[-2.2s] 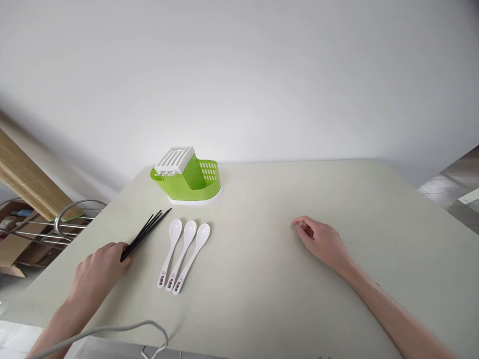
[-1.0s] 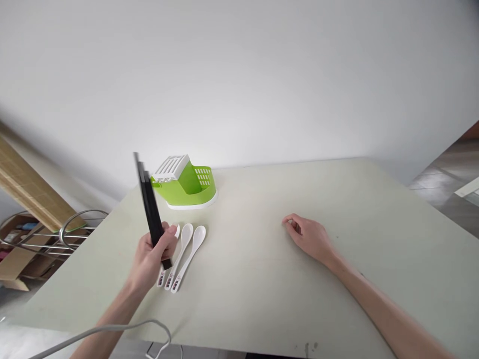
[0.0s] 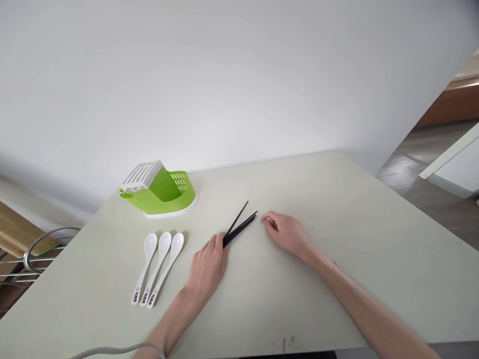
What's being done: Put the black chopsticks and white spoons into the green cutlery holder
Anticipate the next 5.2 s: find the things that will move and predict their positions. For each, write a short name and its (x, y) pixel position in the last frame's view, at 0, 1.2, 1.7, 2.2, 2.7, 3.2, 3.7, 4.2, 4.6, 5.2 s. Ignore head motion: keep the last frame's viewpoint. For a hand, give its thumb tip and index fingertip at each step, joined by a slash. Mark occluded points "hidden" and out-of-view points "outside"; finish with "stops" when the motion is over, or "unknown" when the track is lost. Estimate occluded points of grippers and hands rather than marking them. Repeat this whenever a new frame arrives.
green cutlery holder: (160, 194) (160, 194) (160, 194) (160, 194) (160, 194) (160, 194) (163, 192) (213, 182) (247, 180) (255, 187)
three white spoons: (158, 265) (158, 265) (166, 254) (255, 241) (274, 241) (265, 250) stops
pair of black chopsticks: (231, 232) (218, 242) stops
pair of black chopsticks: (234, 233) (220, 250) stops
pair of black chopsticks: (237, 233) (224, 258) stops
left hand: (225, 245)/(227, 240) (170, 271)/(146, 256) (169, 264)/(159, 279) (252, 253)/(245, 257) (266, 258)/(261, 255) (192, 195)/(184, 182) (156, 177)/(155, 168) (211, 161)/(206, 156) (251, 161)/(248, 155) (248, 170)/(254, 160)
right hand: (269, 223)/(263, 224) (268, 223)/(264, 226) (267, 223)/(264, 225) (286, 204)/(283, 204) (289, 203)/(285, 202) (288, 204)/(283, 203) (287, 205)/(283, 205) (287, 205)/(283, 205) (284, 206)/(281, 206) (291, 210)/(289, 210)

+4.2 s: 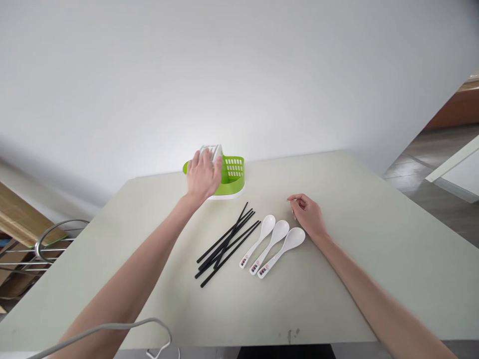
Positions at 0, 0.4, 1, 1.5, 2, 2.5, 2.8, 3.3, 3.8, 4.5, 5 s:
green cutlery holder: (220, 177) (253, 177) (262, 184) stops
left hand: (219, 157)/(214, 152) (259, 158)/(256, 151) (258, 166)/(262, 157) (189, 212)/(193, 214) (218, 234)/(217, 232) (212, 229)/(219, 231) (207, 225)/(215, 226) (221, 242)/(219, 232) (221, 245)/(220, 234) (221, 239)/(221, 232) (220, 238)/(220, 233)
right hand: (292, 203)/(288, 202) (289, 204)/(286, 204) (296, 208)/(294, 208) (322, 243)/(319, 241) (321, 245)/(321, 246) stops

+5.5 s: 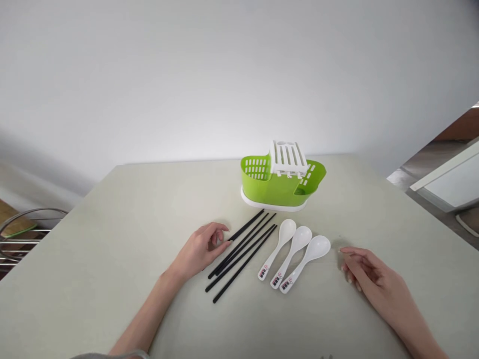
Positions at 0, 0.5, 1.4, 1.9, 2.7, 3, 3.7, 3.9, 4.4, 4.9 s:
pair of black chopsticks: (239, 232) (232, 227) (228, 225) (227, 224) (189, 203) (192, 206) (212, 214) (216, 217) (231, 217) (247, 192)
left hand: (230, 242)/(229, 234) (225, 233)/(218, 233) (217, 230)/(212, 232) (218, 229)/(213, 230) (188, 208)/(196, 220) (193, 208)/(199, 222) (212, 220)/(221, 230) (214, 226)/(224, 235) (218, 234)/(229, 243) (213, 233)/(231, 231)

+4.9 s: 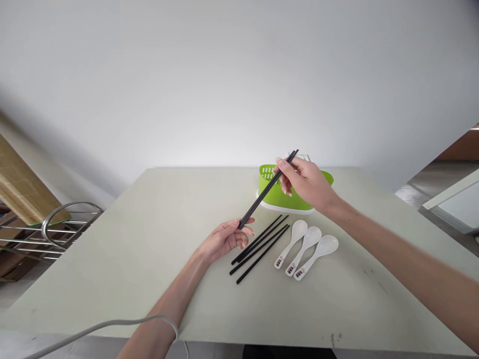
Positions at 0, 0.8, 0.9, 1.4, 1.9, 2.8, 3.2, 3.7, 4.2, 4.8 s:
pair of black chopsticks: (269, 188) (267, 187) (266, 185) (298, 115) (278, 156) (277, 165) (265, 163) stops
left hand: (239, 221)/(253, 222) (242, 222)/(252, 224) (242, 221)/(251, 223) (243, 217)/(251, 218) (245, 218)/(250, 221) (247, 219)/(250, 221) (246, 219)/(250, 221) (247, 221)/(249, 222) (250, 224)/(251, 227) (258, 241)/(256, 234)
right hand: (277, 159)/(276, 175) (274, 160)/(275, 172) (275, 156)/(281, 170) (306, 86)/(322, 103) (275, 138)/(287, 145) (273, 150)/(286, 158) (260, 150)/(269, 154) (257, 150)/(265, 154) (287, 152)/(287, 152) (368, 255)/(366, 264)

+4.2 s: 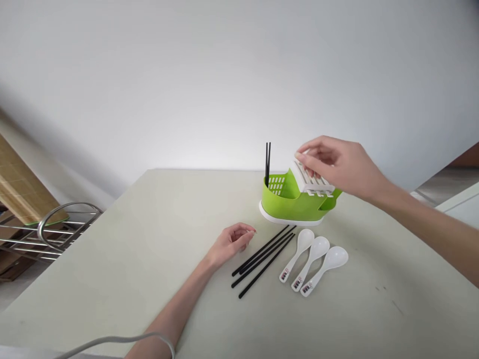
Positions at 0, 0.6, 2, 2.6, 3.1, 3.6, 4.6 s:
pair of black chopsticks: (263, 250) (266, 249) (263, 218) (354, 293) (353, 312) (334, 311) (239, 163)
left hand: (256, 233)/(255, 235) (263, 250)/(260, 243) (252, 234)/(246, 238) (367, 313)/(353, 315) (323, 247)/(311, 243) (331, 257)/(321, 264) (232, 140)/(228, 151)
right hand: (299, 158)/(298, 158) (383, 271)/(380, 280) (384, 283)/(373, 290) (358, 272)/(311, 279) (340, 289)/(319, 318) (319, 293)/(314, 323) (388, 260)/(372, 276)

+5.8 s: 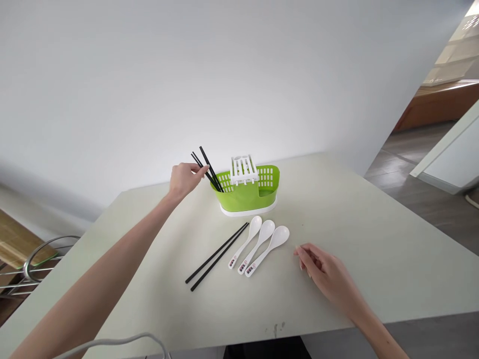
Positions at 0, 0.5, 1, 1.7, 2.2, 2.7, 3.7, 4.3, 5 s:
pair of black chopsticks: (219, 255) (219, 255) (210, 246) (173, 239) (173, 233) (183, 232) (217, 245) (221, 246) (217, 251)
left hand: (210, 166)/(204, 179) (215, 216)/(209, 219) (198, 251)/(199, 255) (158, 254)/(160, 260) (172, 243)/(171, 245) (185, 237)/(192, 238) (218, 250)/(219, 253) (220, 249)/(223, 257) (198, 231)/(207, 236)
right hand: (297, 249)/(299, 264) (298, 249)/(300, 264) (300, 251)/(304, 264) (302, 253)/(306, 266) (301, 252)/(303, 263) (299, 253)/(303, 264) (240, 287)/(234, 292) (238, 278)/(231, 280) (236, 282)/(233, 275)

